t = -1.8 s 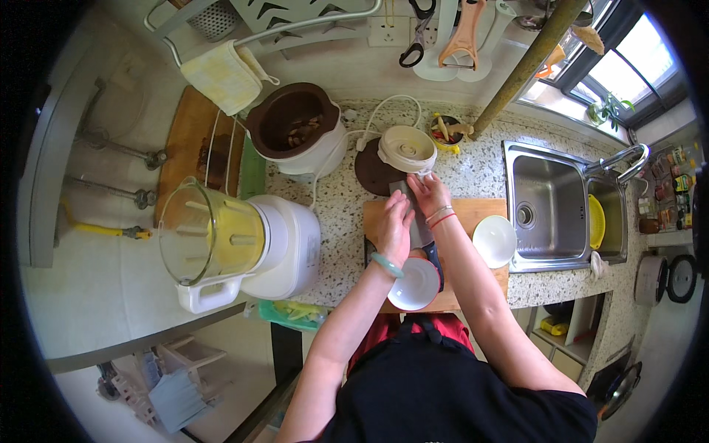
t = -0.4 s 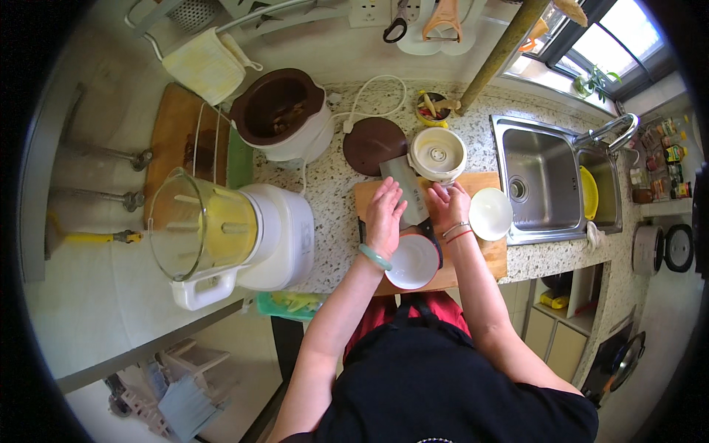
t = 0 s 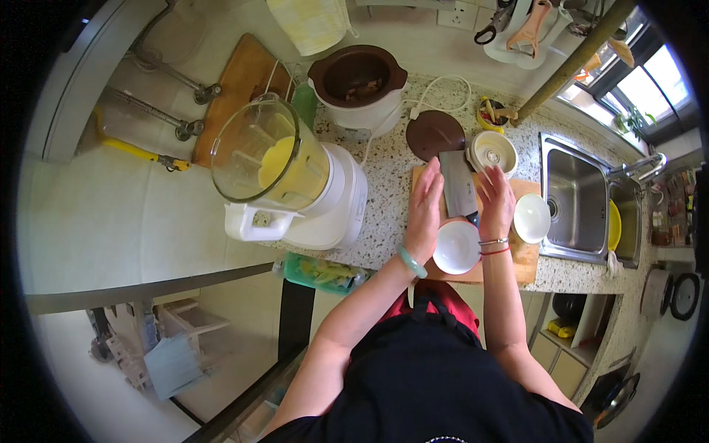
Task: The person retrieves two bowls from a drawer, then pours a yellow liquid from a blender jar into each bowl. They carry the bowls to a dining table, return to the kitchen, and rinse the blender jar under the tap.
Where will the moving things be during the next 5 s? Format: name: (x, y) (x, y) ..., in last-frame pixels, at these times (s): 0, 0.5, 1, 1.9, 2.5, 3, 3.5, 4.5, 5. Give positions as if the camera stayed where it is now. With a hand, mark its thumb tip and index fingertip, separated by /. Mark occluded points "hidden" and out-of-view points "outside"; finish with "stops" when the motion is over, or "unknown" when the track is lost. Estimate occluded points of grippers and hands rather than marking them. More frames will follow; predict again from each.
glass blender jar with white handle: (274, 166) (274, 166) (274, 166) (274, 162) (271, 150) (300, 188) (500, 344) (562, 304) (567, 292)
left hand: (435, 177)/(432, 160) (392, 227)/(400, 216) (300, 265)/(282, 253) (272, 217)/(257, 189) (292, 201)/(266, 160) (280, 227)/(249, 170) (425, 337)/(430, 283) (513, 231)/(500, 208) (506, 234)/(503, 208)
right hand: (502, 174)/(494, 167) (500, 215)/(489, 211) (309, 251)/(301, 235) (252, 213)/(268, 205) (261, 195)/(273, 194) (311, 270)/(326, 269) (501, 405)/(483, 408) (556, 339)/(557, 340) (562, 327)/(565, 329)

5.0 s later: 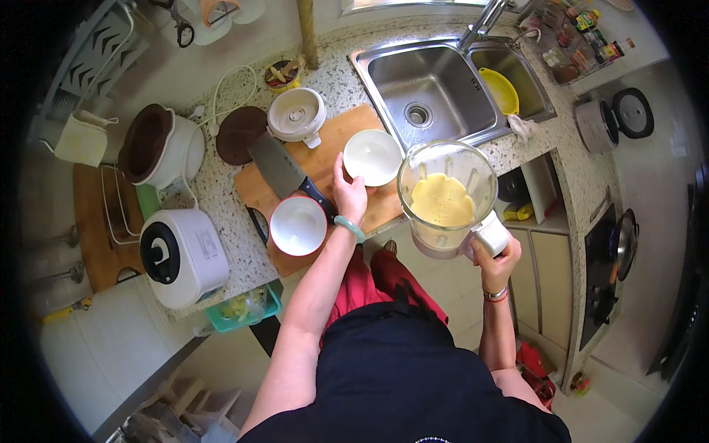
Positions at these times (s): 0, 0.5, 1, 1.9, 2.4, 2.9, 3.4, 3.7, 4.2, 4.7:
glass blender jar with white handle: (446, 199) (446, 206) (437, 205) (428, 197) (423, 196) (422, 195) (419, 194) (417, 193) (413, 190) (428, 187)
left hand: (360, 177)/(342, 153) (391, 227)/(382, 208) (410, 229)/(405, 209) (408, 224)/(404, 215) (405, 223)/(402, 215) (403, 224)/(400, 222) (404, 225)/(402, 227) (404, 225)/(402, 225) (401, 223)/(400, 224) (392, 220)/(395, 220)
right hand: (470, 240)/(478, 239) (474, 241)/(482, 235) (470, 234)/(479, 226) (460, 215)/(470, 203) (456, 212)/(469, 202) (453, 210)/(467, 199) (453, 209)/(465, 196) (450, 208)/(462, 193) (449, 206)/(461, 191) (465, 222)/(482, 212)

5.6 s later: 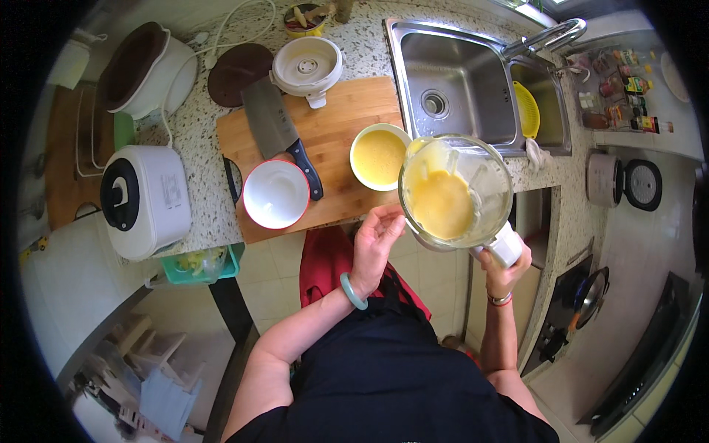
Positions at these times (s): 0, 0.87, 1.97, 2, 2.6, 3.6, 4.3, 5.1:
glass blender jar with white handle: (454, 194) (380, 229) (312, 226) (312, 226) (306, 227) (302, 225) (329, 226) (385, 219)
left hand: (400, 220)/(400, 209) (333, 269)/(330, 247) (299, 261)/(301, 249) (299, 261)/(301, 249) (298, 262)/(297, 258) (292, 261)/(292, 257) (281, 260)/(279, 252) (321, 275)/(307, 261)
right hand: (476, 250)/(491, 244) (409, 284)/(433, 274) (332, 263)/(355, 249) (332, 262)/(355, 250) (323, 262)/(349, 252) (318, 260)/(343, 247) (352, 280)/(375, 271) (418, 292)/(442, 260)

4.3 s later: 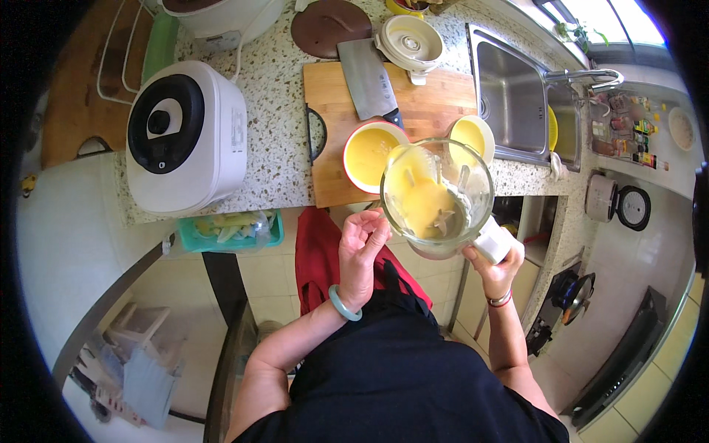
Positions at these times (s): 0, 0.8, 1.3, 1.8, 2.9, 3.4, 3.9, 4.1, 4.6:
glass blender jar with white handle: (438, 197) (483, 198) (525, 199) (512, 192) (511, 175) (513, 173) (511, 189) (514, 191) (518, 191)
left hand: (385, 226)/(378, 218) (438, 242)/(427, 228) (490, 227)/(482, 208) (482, 214)/(470, 202) (485, 209)/(474, 204) (484, 210)/(476, 202) (478, 210)/(471, 201) (478, 209)/(470, 199) (488, 209)/(480, 194)
right hand: (461, 248)/(477, 242) (509, 261)/(517, 238) (545, 236)/(547, 234) (531, 219)/(541, 216) (527, 203)/(549, 205) (531, 202)/(547, 199) (526, 229)/(538, 227) (527, 234)/(535, 233) (532, 235)/(539, 231)

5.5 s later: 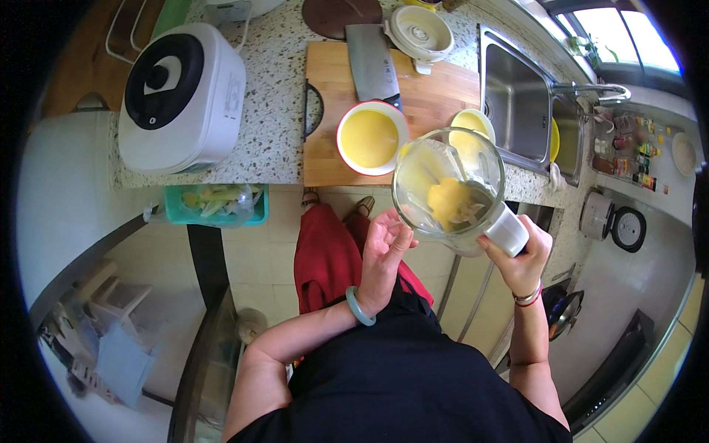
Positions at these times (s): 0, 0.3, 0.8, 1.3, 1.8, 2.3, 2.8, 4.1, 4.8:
glass blender jar with white handle: (451, 190) (432, 181) (425, 175) (425, 174) (425, 176) (423, 172) (431, 183) (541, 201) (520, 176)
left hand: (406, 229)/(406, 210) (390, 223)/(395, 216) (386, 214)/(394, 206) (387, 211)/(396, 205) (387, 213)/(397, 208) (386, 211)/(397, 207) (379, 220)/(382, 207) (498, 233)/(492, 203) (494, 216)/(481, 200)
right hand: (477, 241)/(504, 229) (456, 226)/(486, 211) (445, 209)/(479, 199) (443, 204)/(474, 194) (440, 202)/(472, 194) (443, 203)/(475, 194) (455, 228)/(477, 226) (566, 252)/(563, 243) (534, 210)/(556, 211)

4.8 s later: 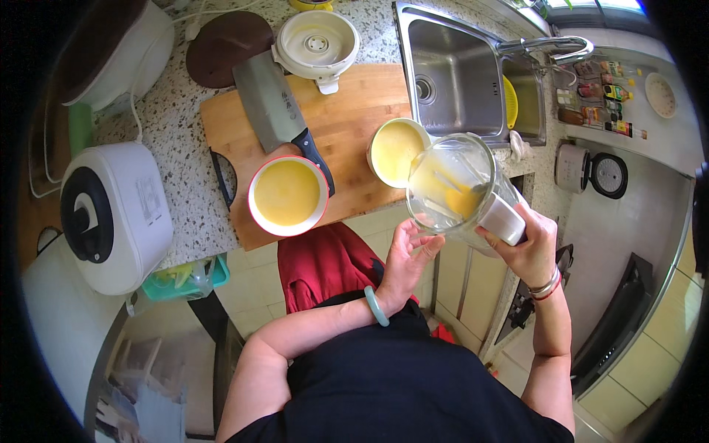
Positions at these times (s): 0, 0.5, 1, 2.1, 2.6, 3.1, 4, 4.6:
glass blender jar with white handle: (460, 193) (458, 175) (464, 172) (470, 169) (467, 172) (464, 171) (464, 174) (462, 191)
left hand: (439, 238)/(426, 215) (436, 226)/(432, 216) (439, 223)/(441, 223) (447, 222)/(447, 212) (452, 235)/(444, 208) (446, 228)/(436, 203) (447, 226)/(437, 206) (422, 213)/(414, 198)
right hand: (480, 231)/(508, 224) (475, 216)/(503, 205) (476, 209)/(506, 201) (471, 198)/(505, 185) (468, 195)/(502, 181) (466, 188)/(500, 176) (469, 185)/(498, 175) (486, 204)/(495, 188)

